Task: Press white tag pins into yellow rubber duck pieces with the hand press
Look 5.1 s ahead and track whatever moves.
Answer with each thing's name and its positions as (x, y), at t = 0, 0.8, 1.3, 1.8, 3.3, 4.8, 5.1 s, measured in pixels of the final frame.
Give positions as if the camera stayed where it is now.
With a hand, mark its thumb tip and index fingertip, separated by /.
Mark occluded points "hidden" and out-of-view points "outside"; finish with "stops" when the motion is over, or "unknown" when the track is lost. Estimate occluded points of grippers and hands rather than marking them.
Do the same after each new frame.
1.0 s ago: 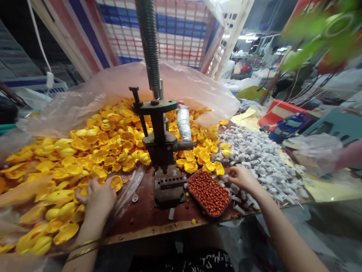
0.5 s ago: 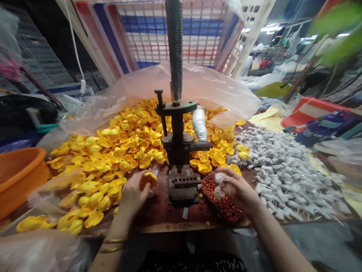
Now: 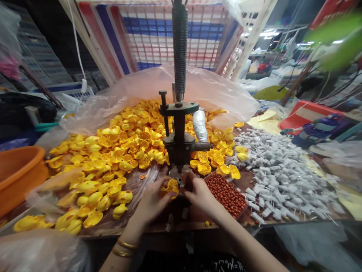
yellow duck shell: (171, 187) (170, 191) (175, 186) (179, 187) (170, 183) hidden hidden
left hand: (173, 191)/(173, 179) (171, 190)/(173, 181) (174, 211)/(171, 191) (139, 227)/(143, 206) (169, 187)/(170, 185) unknown
right hand: (184, 190)/(183, 184) (180, 191)/(177, 182) (176, 195)/(175, 187) (177, 197)/(179, 191) (176, 189)/(176, 188) (234, 158)/(236, 162) (251, 188)/(253, 190)

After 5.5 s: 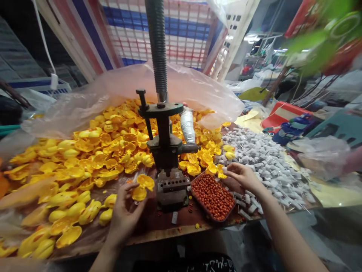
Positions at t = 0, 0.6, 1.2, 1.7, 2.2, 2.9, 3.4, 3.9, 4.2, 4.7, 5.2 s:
yellow duck shell: (143, 187) (164, 203) (156, 200) (156, 204) (153, 203) (156, 201) (156, 199) (158, 191) (149, 188) (150, 187) (155, 189)
white tag pin: (225, 171) hidden hidden hidden (160, 206) (167, 206) (166, 206) (159, 205) (150, 194) (155, 201) hidden
left hand: (145, 195)/(138, 185) (171, 198)/(171, 194) (157, 204)/(155, 192) (160, 212)/(161, 194) (152, 203)/(151, 183) (155, 199)/(153, 179) (156, 201)/(156, 177) (164, 205)/(163, 193) (156, 197)/(155, 189) (155, 202)/(157, 191) (155, 197)/(156, 191)
right hand: (224, 172)/(227, 172) (167, 187)/(172, 189) (171, 196)/(169, 190) (164, 202)/(164, 187) (162, 210)/(161, 193) (165, 210)/(160, 194) (161, 208)/(158, 193) (165, 199)/(168, 196) (206, 187)/(203, 191) (190, 192)/(185, 190) (172, 199)/(171, 198)

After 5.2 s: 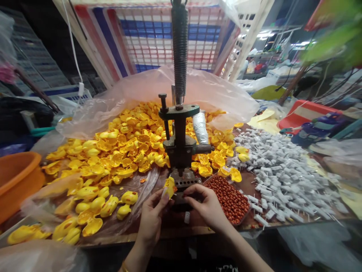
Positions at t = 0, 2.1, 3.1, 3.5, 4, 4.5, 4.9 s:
yellow duck shell: (127, 204) (128, 202) (175, 200) (177, 191) (219, 215) (219, 215) (197, 259)
white tag pin: hidden hidden hidden hidden (173, 191) (168, 193) (168, 203)
left hand: (170, 194)/(170, 189) (130, 204)/(124, 196) (169, 192)/(172, 192) (181, 205)/(171, 189) (173, 195)/(172, 191) (170, 198)/(168, 193) (170, 207)/(168, 202)
right hand: (186, 198)/(185, 196) (242, 160)/(244, 163) (184, 196)/(185, 190) (179, 201)/(185, 191) (219, 177)/(216, 179) (226, 266)/(217, 257) (207, 265)/(199, 256)

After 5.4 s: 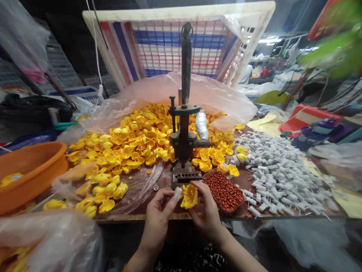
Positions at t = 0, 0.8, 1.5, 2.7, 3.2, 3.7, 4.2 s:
yellow duck shell: (189, 196) (187, 200) (180, 190) (168, 177) (172, 174) (176, 174) (176, 173)
white tag pin: (178, 193) (193, 206) (185, 194) hidden hidden hidden hidden
left hand: (179, 195)/(177, 194) (191, 208)/(192, 207) (186, 197)/(186, 197) (166, 177)/(166, 175) (169, 176)/(171, 176) (173, 175)/(175, 176) (172, 175)/(175, 177)
right hand: (192, 203)/(192, 184) (196, 211)/(203, 195) (185, 198)/(194, 179) (220, 179)/(217, 183) (199, 177)/(199, 179) (183, 178)/(181, 177) (182, 178)/(180, 177)

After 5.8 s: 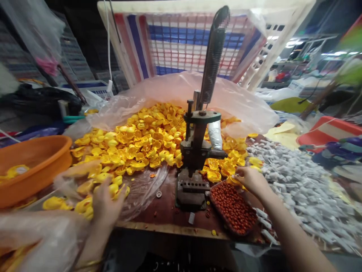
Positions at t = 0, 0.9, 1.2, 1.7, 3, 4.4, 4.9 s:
press lever with wrapped handle: (215, 134) (215, 134) (215, 134) (215, 134) (215, 134) (238, 112) (216, 133)
yellow duck shell: (119, 192) (184, 194) (187, 196) (183, 189) (186, 185) (186, 179) hidden
white tag pin: (234, 177) (186, 204) (187, 207) hidden hidden hidden hidden
left hand: (125, 189)/(121, 182) (183, 206)/(178, 183) (179, 209)/(181, 193) (175, 201)/(182, 190) (182, 190)/(180, 188) (190, 182)/(188, 178) (139, 194)/(135, 191)
right hand: (237, 176)/(237, 178) (187, 207)/(186, 206) (190, 207)/(185, 206) (207, 199)/(199, 192) (191, 195)/(191, 194) (238, 98)/(225, 104) (245, 170)/(255, 179)

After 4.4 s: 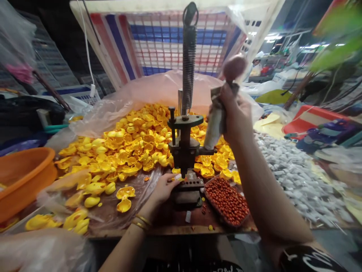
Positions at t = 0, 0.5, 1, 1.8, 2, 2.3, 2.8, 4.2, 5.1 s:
press lever with wrapped handle: (219, 110) (205, 131) (205, 131) (205, 131) (205, 131) (205, 131) (205, 131) (205, 131) (203, 123)
yellow duck shell: (124, 199) (128, 197) (153, 190) (179, 201) (175, 205) (176, 206) (180, 202) (176, 187) (181, 179)
white tag pin: hidden hidden (249, 171) (191, 198) (188, 205) hidden hidden hidden (182, 180)
left hand: (184, 181)/(182, 178) (133, 199)/(129, 196) (151, 198)/(150, 192) (172, 198)/(175, 198) (169, 197)/(170, 199) (172, 196)/(172, 199) (175, 191)/(176, 180) (176, 191)/(177, 189) (180, 183)/(185, 180)
right hand: (219, 96)/(209, 102) (237, 164)/(246, 172) (247, 174)/(251, 175) (194, 199)/(193, 198) (191, 202)/(186, 201) (188, 208)/(179, 208) unknown

